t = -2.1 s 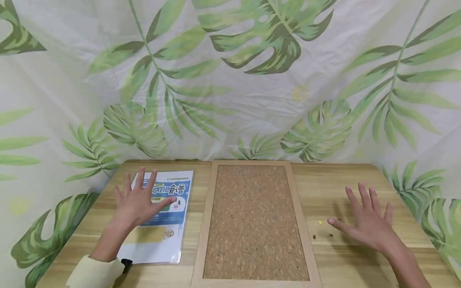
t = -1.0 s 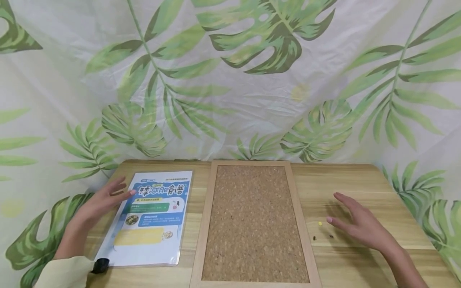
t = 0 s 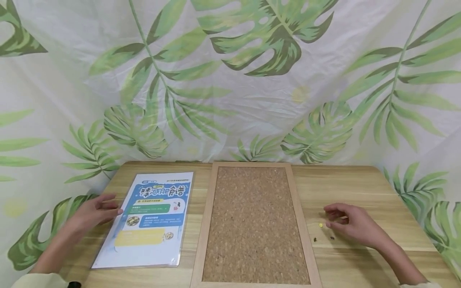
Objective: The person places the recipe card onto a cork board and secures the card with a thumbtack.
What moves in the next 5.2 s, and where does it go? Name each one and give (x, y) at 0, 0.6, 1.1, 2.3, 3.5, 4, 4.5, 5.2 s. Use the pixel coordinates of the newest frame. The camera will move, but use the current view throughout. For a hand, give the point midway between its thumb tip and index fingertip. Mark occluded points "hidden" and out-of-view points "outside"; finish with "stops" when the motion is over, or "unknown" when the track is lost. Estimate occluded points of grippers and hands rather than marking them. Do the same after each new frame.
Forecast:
laminated recipe card: (151, 216) (151, 216) (152, 217) (156, 210) (168, 198) (190, 197) (215, 200) (237, 203)
yellow thumbtack: (321, 225) hidden hidden (321, 218) (317, 212) (316, 210) (312, 210) (304, 208)
left hand: (112, 200) (109, 206) (113, 208) (119, 201) (128, 182) (150, 180) (176, 182) (198, 186)
right hand: (313, 216) (308, 224) (307, 223) (309, 217) (305, 210) (305, 210) (301, 208) (294, 207)

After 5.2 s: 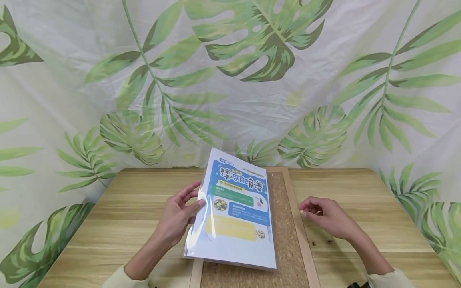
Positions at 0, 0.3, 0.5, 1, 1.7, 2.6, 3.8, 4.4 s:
laminated recipe card: (235, 208) (242, 211) (247, 213) (249, 219) (253, 222) stops
yellow thumbtack: (302, 211) (297, 210) (295, 210) (291, 209) (276, 203) (255, 192) (242, 186) (238, 185)
left hand: (196, 191) (204, 194) (207, 196) (208, 209) (212, 214) stops
right hand: (291, 210) (288, 210) (287, 209) (282, 210) (268, 204) (248, 192) (234, 186) (230, 186)

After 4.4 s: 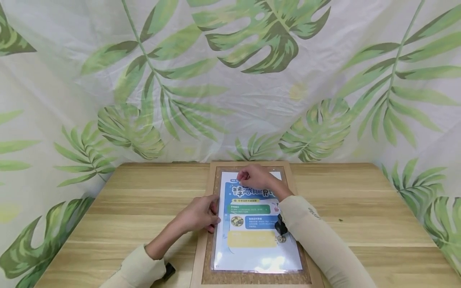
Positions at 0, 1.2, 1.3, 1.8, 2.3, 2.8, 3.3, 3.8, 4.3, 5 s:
yellow thumbtack: (239, 180) (226, 172) stops
right hand: (231, 181) (219, 173) (219, 173) (216, 172) (216, 170) (216, 170) (223, 174) (240, 183) (255, 192) (262, 201)

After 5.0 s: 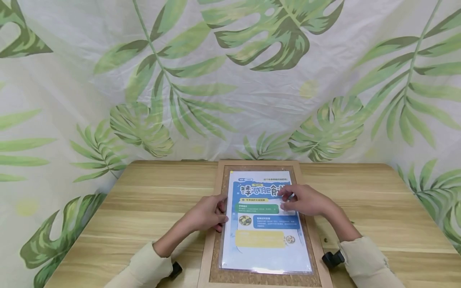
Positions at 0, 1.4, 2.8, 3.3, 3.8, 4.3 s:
right hand: (271, 200) (285, 206) (316, 212) (330, 219) (330, 230) (328, 231)

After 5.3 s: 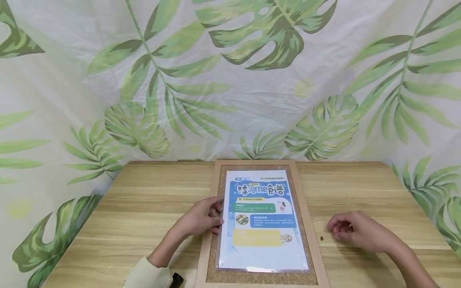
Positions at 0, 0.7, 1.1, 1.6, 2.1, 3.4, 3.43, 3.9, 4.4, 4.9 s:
blue-purple thumbtack: (331, 230) (317, 211) (305, 197) (296, 188) (291, 183) (285, 170) stops
right hand: (320, 233) (306, 212) (294, 198) (287, 190) (281, 184) (276, 170) (276, 170) stops

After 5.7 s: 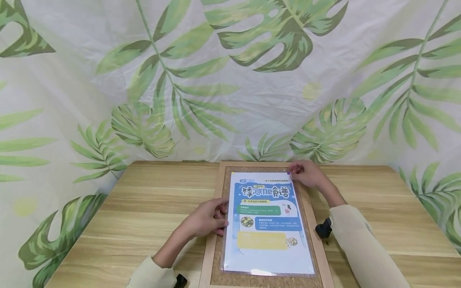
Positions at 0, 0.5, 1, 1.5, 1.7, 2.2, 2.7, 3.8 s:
right hand: (280, 172) (289, 183) (301, 197) (309, 218) (309, 221) (312, 231) (315, 236) (314, 241)

